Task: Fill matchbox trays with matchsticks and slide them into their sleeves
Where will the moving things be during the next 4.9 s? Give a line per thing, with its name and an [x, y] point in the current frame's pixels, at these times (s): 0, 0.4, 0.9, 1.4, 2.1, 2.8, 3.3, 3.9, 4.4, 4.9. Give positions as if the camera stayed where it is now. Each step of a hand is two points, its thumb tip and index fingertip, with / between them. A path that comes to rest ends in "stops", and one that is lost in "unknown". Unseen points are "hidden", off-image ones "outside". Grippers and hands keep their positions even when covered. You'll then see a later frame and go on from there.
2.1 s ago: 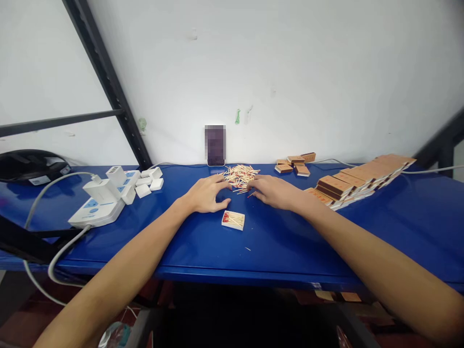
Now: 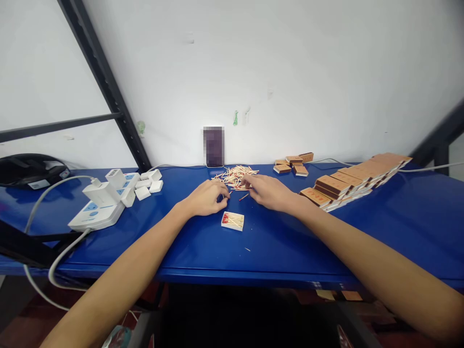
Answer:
small bunch of matchsticks: [241, 195] [236, 190] [234, 199] [230, 205] [235, 201] stops
left hand: [226, 200]/[229, 201] [223, 198]/[232, 196] [226, 201]/[232, 202] [226, 195]/[230, 194] [224, 199]/[227, 201] [232, 202]/[237, 201] [232, 202]/[236, 194] [233, 201]/[234, 191] [222, 191]/[226, 192] [220, 191]/[227, 195]
right hand: [251, 190]/[244, 187] [246, 196]/[239, 196] [244, 200]/[237, 199] [237, 202]/[232, 205] [240, 202]/[232, 203] [252, 190]/[247, 193] [246, 193]/[247, 195] [244, 193]/[240, 196] [247, 187]/[245, 188] [243, 190]/[242, 194]

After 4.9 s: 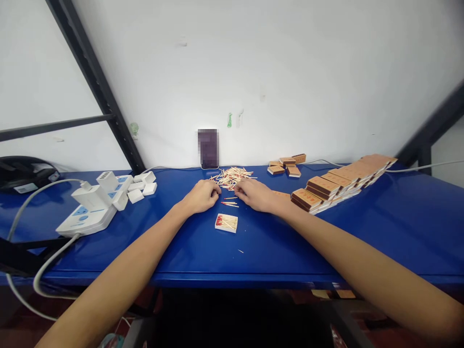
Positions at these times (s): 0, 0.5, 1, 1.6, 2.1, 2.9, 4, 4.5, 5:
white matchbox tray with matches: [226, 223] [226, 223] [226, 223] [226, 223] [226, 223] [226, 223] [230, 206] stops
brown matchbox sleeve: [283, 195] [283, 195] [283, 195] [283, 195] [283, 195] [283, 195] hidden [249, 202] [245, 202]
small bunch of matchsticks: [230, 203] [230, 203] [230, 202] [229, 201] [227, 202] [229, 217] hidden hidden hidden
left hand: [214, 193]/[221, 197] [217, 194]/[226, 193] [227, 202]/[235, 195] [228, 201]/[223, 203] [227, 202]/[223, 205] [226, 222]/[225, 223] [225, 212]/[229, 204] [227, 211]/[229, 201] [228, 211]/[231, 201]
right hand: [237, 192]/[237, 195] [236, 198]/[225, 199] [232, 202]/[233, 198] [230, 201]/[233, 204] [230, 202]/[233, 203] [231, 219]/[239, 226] [270, 203]/[262, 193] [253, 208]/[237, 196] [244, 210]/[234, 196]

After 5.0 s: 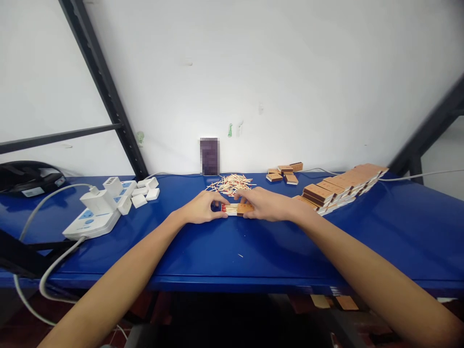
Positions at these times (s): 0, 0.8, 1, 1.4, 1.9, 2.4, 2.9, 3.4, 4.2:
white matchbox tray with matches: [231, 209] [231, 208] [228, 205] [225, 203] [225, 202] [222, 205] [222, 203] [224, 203] hidden
brown matchbox sleeve: [245, 208] [243, 207] [240, 204] [236, 203] [235, 201] [233, 204] [233, 203] [237, 201] [230, 202]
left hand: [229, 217]/[231, 207] [234, 214]/[237, 199] [232, 214]/[224, 195] [229, 202]/[229, 198] [228, 204]/[229, 197] [227, 201]/[230, 198] [226, 199]/[228, 196] [228, 200]/[225, 197] [226, 198]/[224, 199]
right hand: [244, 216]/[234, 202] [241, 213]/[229, 196] [238, 212]/[226, 197] [237, 210]/[226, 200] [236, 210]/[224, 196] [234, 211]/[224, 199] [233, 210]/[223, 197] [236, 209]/[226, 196] [227, 210]/[219, 199]

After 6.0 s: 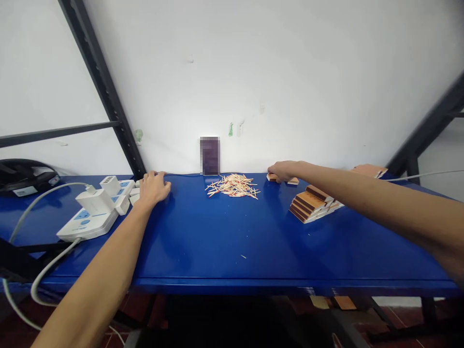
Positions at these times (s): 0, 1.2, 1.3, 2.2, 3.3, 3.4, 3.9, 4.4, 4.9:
brown matchbox sleeve: [273, 177] [236, 224] stops
empty white matchbox tray: hidden hidden hidden [214, 211] [223, 211] stops
small bunch of matchsticks: hidden hidden hidden [234, 200] [237, 207] [237, 207] [237, 207] [235, 210] [242, 211]
left hand: [167, 182]/[165, 175] [210, 195]/[209, 200] [213, 196]/[214, 202] [220, 218]/[220, 212] [222, 188]/[219, 195] [224, 191]/[221, 197] [234, 201]/[232, 205] [227, 210]/[228, 214] [223, 205]/[226, 208]
right hand: [277, 181]/[273, 179] [244, 189]/[238, 188] [243, 184]/[236, 183] [238, 200]/[235, 203] [239, 200]/[236, 199] [239, 199]/[236, 198] [242, 198]/[240, 198] [242, 201]/[240, 200] [245, 202]/[241, 201]

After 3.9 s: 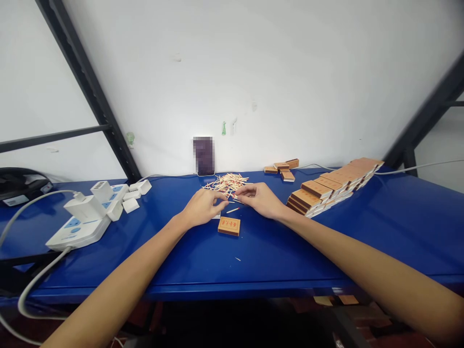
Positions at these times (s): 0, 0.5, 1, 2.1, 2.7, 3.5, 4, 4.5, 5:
left hand: [228, 202]/[227, 205] [222, 211]/[223, 215] [217, 206]/[220, 209] [224, 205]/[228, 201] [230, 212]/[230, 214] [224, 209]/[233, 206] [224, 208]/[231, 207] stops
right hand: [236, 198]/[234, 198] [237, 201]/[235, 200] [240, 202]/[236, 202] [241, 207]/[231, 204] [243, 198]/[239, 199] [245, 201]/[236, 205] [243, 201]/[238, 205] [247, 200]/[239, 201] [237, 201]/[241, 204]

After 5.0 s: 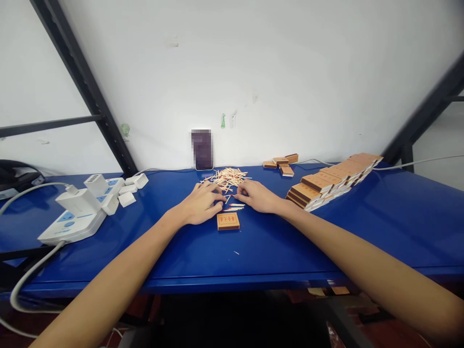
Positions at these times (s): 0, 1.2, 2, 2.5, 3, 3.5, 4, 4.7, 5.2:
left hand: [223, 203]/[227, 204] [232, 227]/[225, 220] [222, 197]/[225, 200] [217, 200]/[225, 200] [218, 204]/[225, 203] [216, 201]/[223, 198] [217, 205]/[226, 203] [202, 186]/[209, 185] [207, 192]/[203, 194]
right hand: [235, 196]/[239, 199] [242, 199]/[244, 203] [245, 202]/[245, 205] [241, 203]/[245, 206] [237, 203]/[241, 206] [231, 195]/[233, 199] [231, 207]/[233, 210] [229, 192]/[224, 191] [228, 189]/[230, 196]

